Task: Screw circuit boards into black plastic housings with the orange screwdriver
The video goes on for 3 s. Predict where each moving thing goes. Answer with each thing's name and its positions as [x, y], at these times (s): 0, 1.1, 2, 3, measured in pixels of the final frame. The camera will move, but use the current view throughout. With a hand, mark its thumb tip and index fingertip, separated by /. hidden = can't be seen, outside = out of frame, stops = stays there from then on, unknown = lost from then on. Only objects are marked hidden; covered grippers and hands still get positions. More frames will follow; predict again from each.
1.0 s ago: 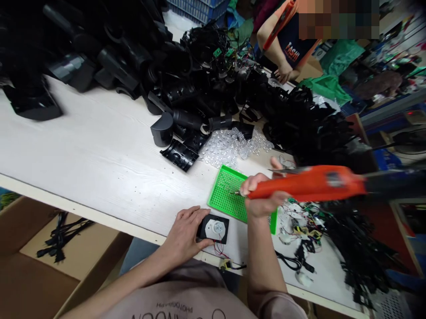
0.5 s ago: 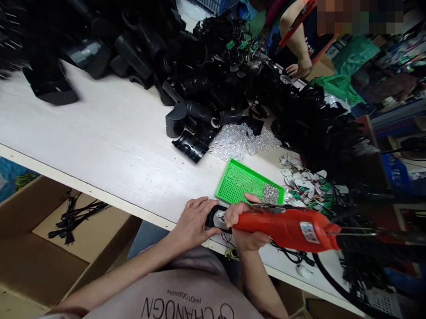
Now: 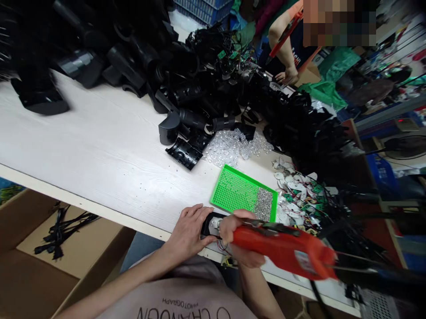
orange electric screwdriver: [283, 247] [345, 242] [288, 254] [297, 94]
square black plastic housing: [212, 225] [217, 226] [217, 224] [221, 232]
white wired LED board with lens: [216, 226] [220, 226] [218, 223] [253, 229]
left hand: [215, 237]/[214, 211] [213, 227]/[214, 211] [213, 229]/[215, 211] [223, 246]/[227, 214]
right hand: [270, 242]/[244, 206] [329, 244]/[291, 193] [261, 254]/[241, 235] [252, 229]/[247, 218]

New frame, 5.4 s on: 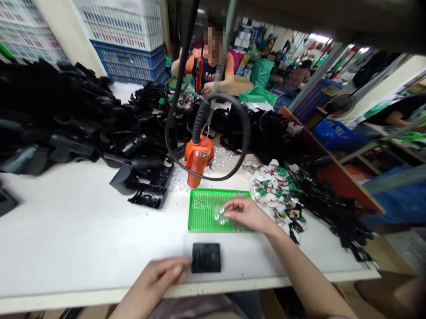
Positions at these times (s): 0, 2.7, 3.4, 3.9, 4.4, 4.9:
square black plastic housing: [206, 257] hidden [225, 263] [225, 263] hidden hidden
black power cord: hidden [341, 192] outside [331, 221] [310, 237] [310, 237]
white wired circuit board: hidden hidden hidden [290, 211] [302, 213] [235, 251]
right hand: [221, 212]/[219, 209] [354, 189]/[339, 185] outside [366, 222]/[351, 208] [289, 236]/[284, 220] [246, 268]/[241, 244]

